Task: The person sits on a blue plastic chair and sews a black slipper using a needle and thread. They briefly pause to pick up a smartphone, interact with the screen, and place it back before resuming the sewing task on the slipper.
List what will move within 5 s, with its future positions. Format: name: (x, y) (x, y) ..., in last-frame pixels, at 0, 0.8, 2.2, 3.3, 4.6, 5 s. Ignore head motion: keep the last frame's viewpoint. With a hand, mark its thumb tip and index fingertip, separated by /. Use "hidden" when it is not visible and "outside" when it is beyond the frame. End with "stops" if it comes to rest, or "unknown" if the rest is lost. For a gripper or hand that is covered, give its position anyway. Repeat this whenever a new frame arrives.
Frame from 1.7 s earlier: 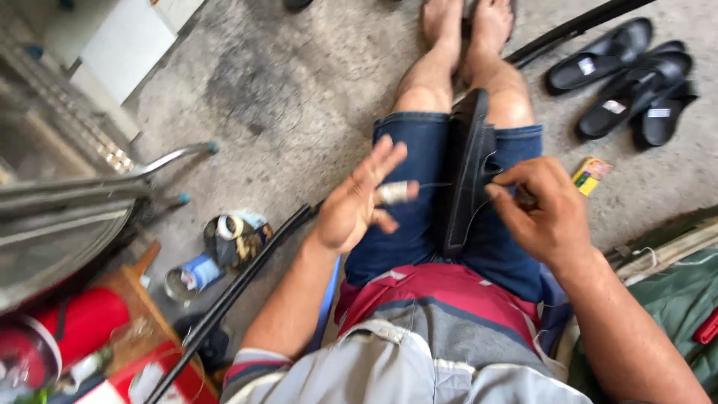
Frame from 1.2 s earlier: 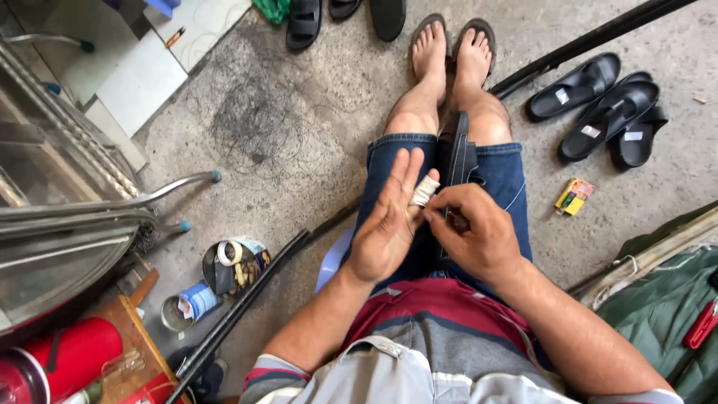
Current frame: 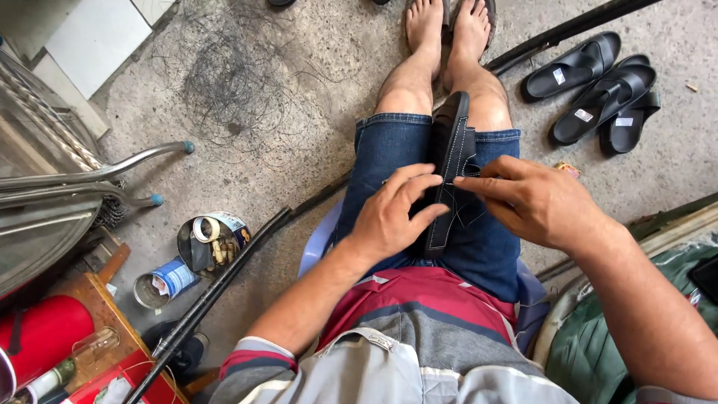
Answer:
black slipper with white stitching: (449, 174) (449, 171) (445, 172) (445, 182) (461, 184) (457, 184)
sewing awl needle: (469, 176) hidden hidden hidden (504, 210) (516, 197)
white sewing thread: (447, 184) (379, 197) hidden hidden (489, 217) (482, 191)
left hand: (443, 208)/(437, 178) (437, 201)/(430, 184) (433, 222)/(433, 200) (421, 205)/(444, 160) (479, 206)/(484, 192) (466, 194)/(471, 183)
right hand: (486, 198)/(457, 180) (484, 197)/(451, 178) (456, 202)/(452, 187) (474, 223)/(450, 186) (519, 228)/(502, 179) (494, 194)/(498, 183)

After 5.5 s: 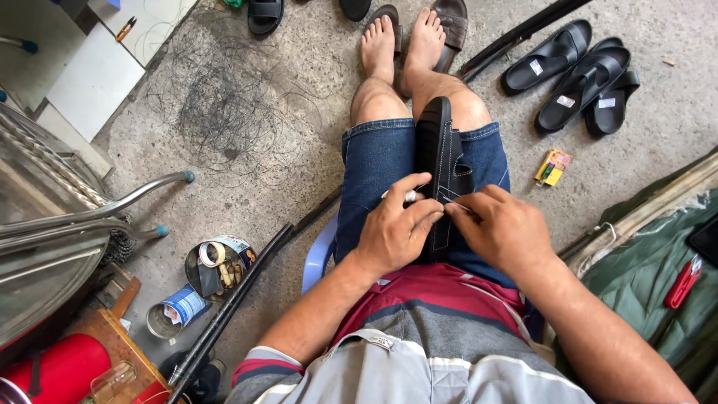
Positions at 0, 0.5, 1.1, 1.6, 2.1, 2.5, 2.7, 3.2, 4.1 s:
black slipper with white stitching: (439, 174) (439, 180) (437, 176) (440, 179) (442, 179) (426, 197) (428, 202) stops
white sewing thread: (447, 196) (476, 186) hidden hidden hidden hidden hidden hidden hidden
left hand: (436, 211)/(438, 206) (421, 211)/(426, 194) (412, 250)/(427, 257) (417, 200)/(431, 174) (445, 232)/(414, 172) (428, 249)/(399, 194) (430, 252)/(400, 194) (434, 252)/(408, 192) (421, 249)/(409, 200)
right hand: (454, 209)/(461, 204) (609, 128)/(608, 128) (460, 176)/(461, 169) (462, 176)/(462, 170) (471, 186)/(463, 162) (446, 226)/(444, 192) (448, 232)/(445, 197) (451, 231)/(449, 197) (438, 222)/(439, 204)

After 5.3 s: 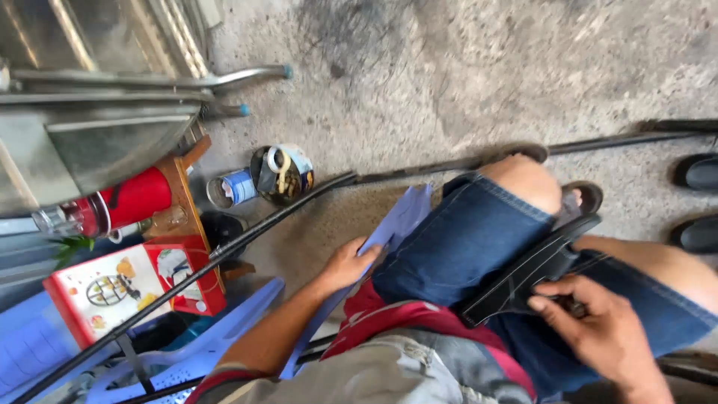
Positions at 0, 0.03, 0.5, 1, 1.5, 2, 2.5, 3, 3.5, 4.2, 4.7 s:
black slipper with white stitching: (527, 275) (529, 273) (539, 249) (502, 259) (514, 278) (512, 284) stops
sewing awl needle: (570, 303) (569, 303) (574, 275) (535, 273) (542, 315) (538, 328) (514, 319) (515, 330) (518, 312) hidden hidden
white sewing thread: hidden hidden hidden hidden (514, 292) (508, 303) (503, 313) (497, 323) (511, 312) hidden hidden
blue plastic chair: (381, 236) (383, 234) (381, 208) (365, 237) stops
left hand: (379, 247)/(373, 258) (378, 246)/(373, 256) (368, 212)/(364, 221) (409, 226)/(415, 194) (478, 319)/(503, 280) (477, 304)/(508, 265) (473, 312)/(504, 279) (469, 307)/(497, 266) (476, 302)/(509, 276) (484, 298)/(514, 278) (484, 301)/(524, 268)
right hand: (536, 307)/(539, 294) (537, 305)/(539, 292) (545, 271)/(546, 265) (510, 277)/(511, 263) (528, 306)/(530, 298) (513, 317)/(539, 295) (504, 311)/(515, 303) (539, 319)/(530, 319) (543, 354)/(529, 314) (538, 325)/(522, 295) (526, 330)/(522, 296)

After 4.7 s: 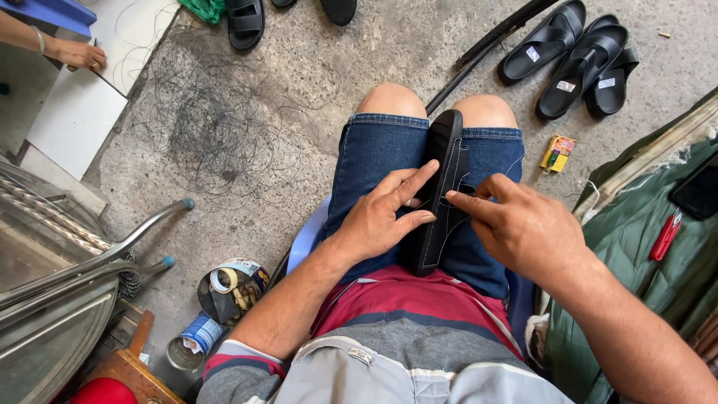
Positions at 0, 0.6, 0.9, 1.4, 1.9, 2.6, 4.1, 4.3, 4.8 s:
sewing awl needle: hidden hidden hidden (437, 194) (440, 189) (453, 199) (431, 191) (431, 189) (492, 190)
white sewing thread: hidden hidden hidden (413, 216) (394, 203) (354, 206) (422, 190) (424, 192) (476, 201)
left hand: (429, 220)/(433, 166) (433, 217)/(435, 168) (437, 216)/(438, 165) (384, 233)/(389, 233) (342, 218)/(349, 207) (180, 154)/(179, 140) (415, 197)/(406, 178) (420, 208)/(422, 182) (416, 201)/(439, 163)
right hand: (474, 218)/(451, 194) (468, 201)/(449, 193) (455, 197)/(452, 190) (467, 209)/(451, 189) (469, 208)/(458, 186) (464, 209)/(455, 192) (459, 211)/(446, 182) (462, 213)/(447, 181) (518, 232)/(488, 179)

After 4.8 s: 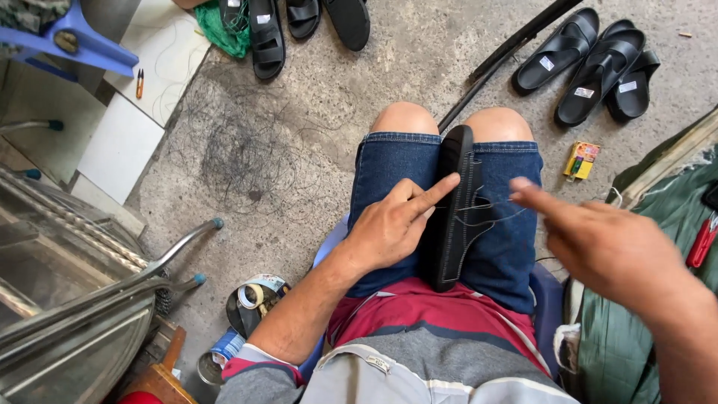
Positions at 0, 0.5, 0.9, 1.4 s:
sewing awl needle: (507, 202) (516, 223) (485, 218) (466, 221)
white sewing thread: (491, 213) (493, 216) (468, 229) (463, 224)
left hand: (432, 214)/(452, 177) (469, 220)/(472, 210) (453, 231)/(457, 224) (453, 237)/(460, 234)
right hand: (536, 243)/(503, 191) (517, 247)/(516, 181) (481, 231)/(482, 199) (471, 224)/(479, 206)

